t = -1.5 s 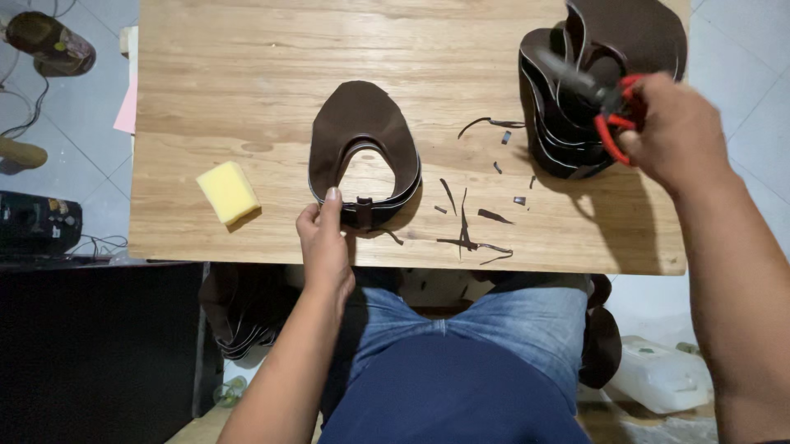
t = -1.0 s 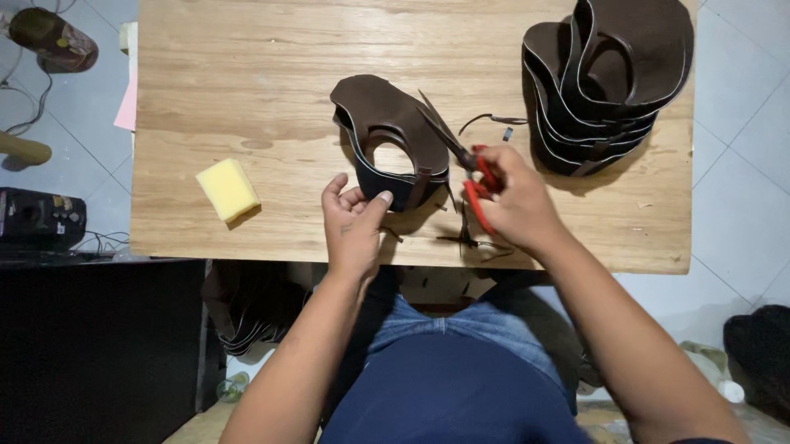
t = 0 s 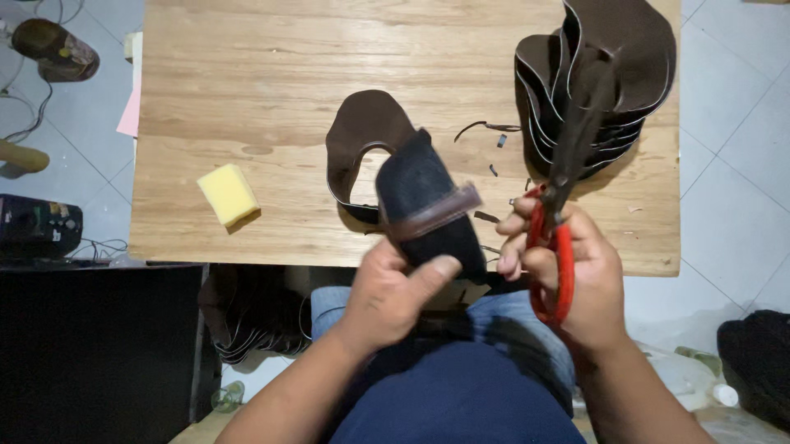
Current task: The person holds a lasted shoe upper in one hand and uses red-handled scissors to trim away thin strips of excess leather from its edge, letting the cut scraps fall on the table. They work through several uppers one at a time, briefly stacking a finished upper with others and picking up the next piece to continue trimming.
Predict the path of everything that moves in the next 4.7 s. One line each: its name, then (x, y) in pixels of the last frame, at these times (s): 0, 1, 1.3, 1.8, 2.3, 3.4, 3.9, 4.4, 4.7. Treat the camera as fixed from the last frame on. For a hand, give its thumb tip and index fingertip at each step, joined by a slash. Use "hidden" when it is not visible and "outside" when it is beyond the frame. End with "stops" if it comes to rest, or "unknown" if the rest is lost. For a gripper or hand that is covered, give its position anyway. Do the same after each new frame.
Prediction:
red-handled scissors: (555, 197) (490, 299) (492, 295) (501, 295) (502, 303) (519, 278) (510, 287) (749, 267) (643, 82)
black and brown shoe upper: (426, 216) (413, 202) (422, 206) (437, 215) (443, 225) (453, 236) (453, 233) (705, 110) (629, 48)
left hand: (456, 265)/(460, 230) (435, 234)/(417, 188) (447, 247)/(432, 198) (424, 233)/(431, 198) (447, 244)/(447, 212) (455, 256)/(445, 197) (456, 256)/(445, 199) (442, 259)/(435, 237) (383, 234)/(377, 233)
right hand: (521, 248)/(522, 206) (498, 326)/(474, 311) (497, 325)/(479, 310) (513, 322)/(483, 314) (517, 322)/(483, 322) (518, 310)/(496, 290) (509, 317)/(505, 302) (677, 210)/(730, 172) (651, 107)/(678, 70)

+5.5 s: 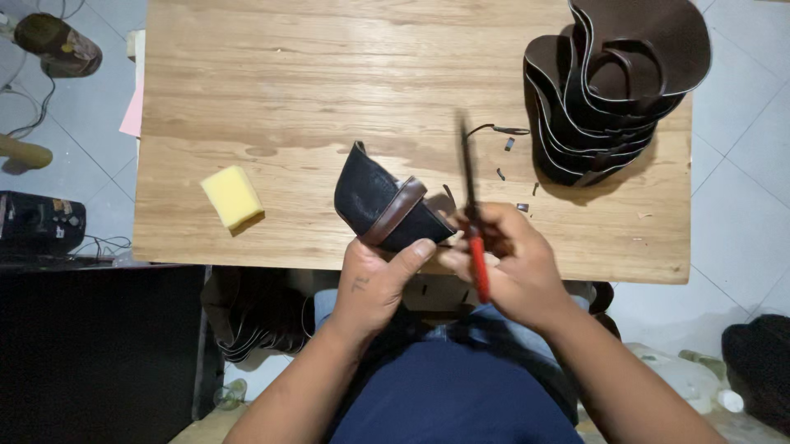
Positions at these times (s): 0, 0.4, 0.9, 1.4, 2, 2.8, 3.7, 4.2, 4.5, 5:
red-handled scissors: (473, 224) (484, 299) (487, 298) (484, 301) (485, 308) (522, 264) (489, 285) (480, 296) stops
black and brown shoe upper: (389, 207) (414, 236) (416, 237) (412, 231) (413, 228) (414, 217) (410, 226) (420, 237) stops
right hand: (453, 264)/(466, 221) (497, 336)/(478, 314) (494, 325)/(478, 313) (491, 328)/(470, 317) (511, 326)/(472, 336) (500, 306)/(497, 275) (480, 317)/(479, 295) (486, 322)/(471, 315) (492, 323)/(468, 315) (486, 315)/(466, 312)

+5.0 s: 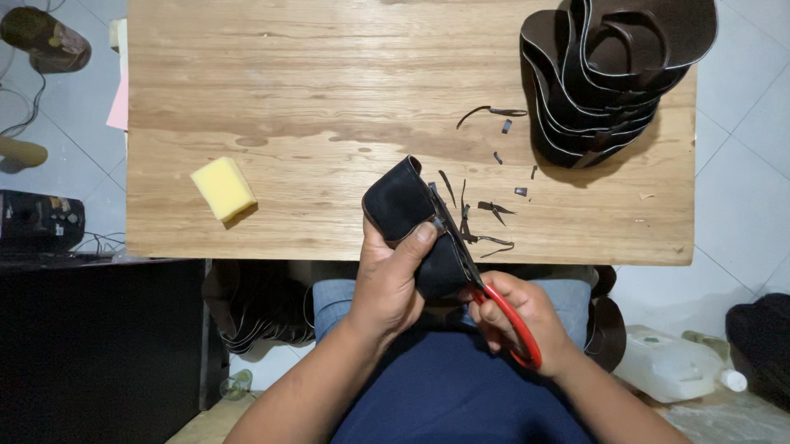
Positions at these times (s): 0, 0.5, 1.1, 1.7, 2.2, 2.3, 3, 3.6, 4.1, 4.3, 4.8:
red-handled scissors: (478, 282) (480, 275) (486, 280) (509, 258) (715, 107) (712, 25) (465, 178) stops
black and brown shoe upper: (415, 224) (424, 228) (417, 219) (417, 223) (583, 62) (651, 17) (638, 12) outside (642, 7) (640, 3) hidden
stack of nested shoe uppers: (600, 92) (600, 92) (600, 92) (600, 92) (600, 92) (600, 92) (600, 92) (596, 81) (599, 76) (598, 72) (593, 70)
left hand: (432, 231)/(408, 187) (445, 243)/(426, 195) (431, 230)/(416, 190) (432, 247)/(429, 197) (456, 271)/(444, 220) (444, 263)/(440, 228) (438, 245)/(432, 217) (414, 204)/(413, 193) (411, 191)/(413, 189) stops
right hand: (485, 302)/(465, 299) (479, 298)/(469, 291) (481, 316)/(475, 279) (491, 300)/(496, 273) (623, 151)/(682, 116) (679, 78)/(721, 40) (468, 196)/(476, 165) (587, 90)/(627, 15) (590, 100)/(594, 52) (574, 114)/(580, 51) (579, 120)/(591, 99)

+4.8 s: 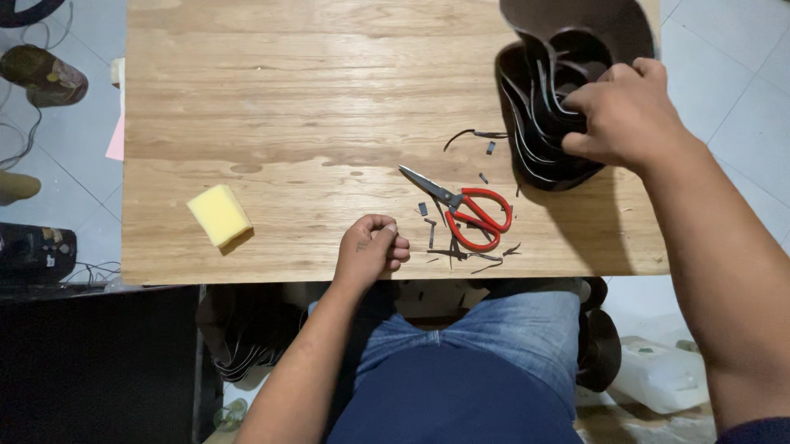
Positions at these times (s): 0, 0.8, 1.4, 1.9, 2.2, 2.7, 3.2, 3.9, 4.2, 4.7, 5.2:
stack of nested shoe uppers: (565, 96) (556, 87) (515, 143) (479, 191) (502, 205) (483, 212) (403, 134) outside outside (295, 28) (299, 64)
left hand: (404, 211)/(405, 211) (401, 214)/(402, 213) (478, 270)/(470, 214) (470, 291)/(461, 231) (420, 288)/(446, 230) (425, 273)/(441, 253) (384, 245)/(334, 190) (249, 3)/outside outside (305, 71)/(270, 2) (58, 346)/(24, 337)
right hand: (559, 140)/(569, 120) (527, 178)/(555, 132) (495, 254)/(512, 211) (488, 319)/(485, 256) (476, 331)/(483, 250) (458, 339)/(458, 287) (408, 274)/(401, 255) (433, 310)/(433, 261) (438, 310)/(438, 263) (438, 299)/(437, 260) (418, 282)/(409, 250)

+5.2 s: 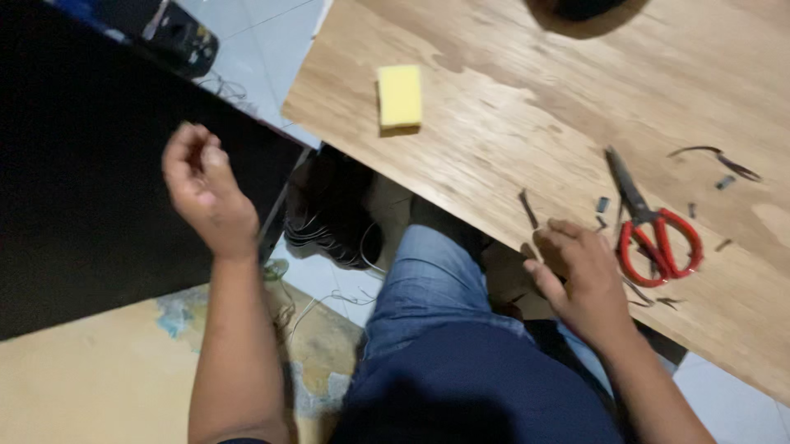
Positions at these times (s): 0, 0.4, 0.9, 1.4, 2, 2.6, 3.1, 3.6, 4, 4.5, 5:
red-handled scissors: (643, 218) (643, 218) (643, 218) (643, 218) (643, 218) (643, 218) (643, 218) (643, 218) (643, 218) (648, 226) (687, 236)
stack of nested shoe uppers: (327, 216) (327, 216) (319, 212) (298, 237) (269, 273) (585, 187) (616, 173) (582, 165) (596, 201) (621, 155) (621, 155)
black and brown shoe upper: hidden hidden hidden hidden hidden hidden (640, 46) (636, 98) (722, 112) (707, 223) (690, 247)
left hand: (213, 139)/(192, 115) (320, 197)/(302, 185) (284, 199)/(313, 231) (306, 213)/(320, 218) (277, 255)/(286, 246) (448, 191)/(523, 146) (579, 165)/(649, 135) (546, 217)/(522, 138) (579, 239)/(563, 132) (662, 293)/(676, 200) (663, 227)/(695, 228)
right hand: (531, 267)/(544, 233) (503, 194)/(525, 146) (510, 215)/(541, 165) (536, 270)/(558, 235) (500, 210)/(534, 166) (587, 238)/(604, 213) (596, 243)/(615, 218) (539, 175)/(547, 166) (743, 159)/(725, 154) (614, 241)/(621, 228) (670, 264)/(697, 270)

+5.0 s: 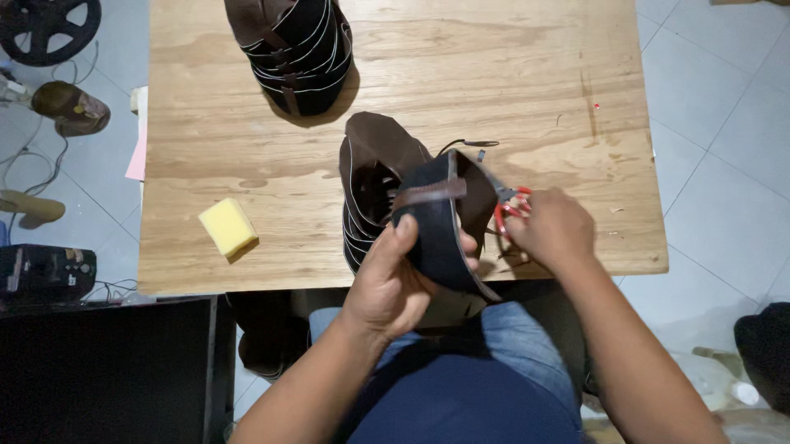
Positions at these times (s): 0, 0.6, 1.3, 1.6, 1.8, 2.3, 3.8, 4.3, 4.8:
red-handled scissors: (506, 197) (496, 289) (491, 293) (491, 299) (491, 300) (573, 243) (489, 289) stops
black and brown shoe upper: (444, 222) (429, 216) (431, 219) (434, 222) (433, 221) (459, 224) (435, 216) (438, 224) (440, 231)
left hand: (411, 222)/(448, 206) (450, 241)/(433, 198) (452, 246)/(438, 207) (453, 255)/(446, 215) (450, 257)/(445, 219) (447, 251)/(459, 220) (436, 244)/(428, 207) (438, 245)/(428, 204) (447, 254)/(433, 211)
right hand: (515, 221)/(535, 214) (498, 320)/(488, 303) (494, 324)/(485, 316) (495, 327)/(482, 321) (497, 328)/(485, 323) (523, 293)/(544, 256) (496, 322)/(492, 313) (494, 322)/(485, 314) (489, 326)/(487, 309)

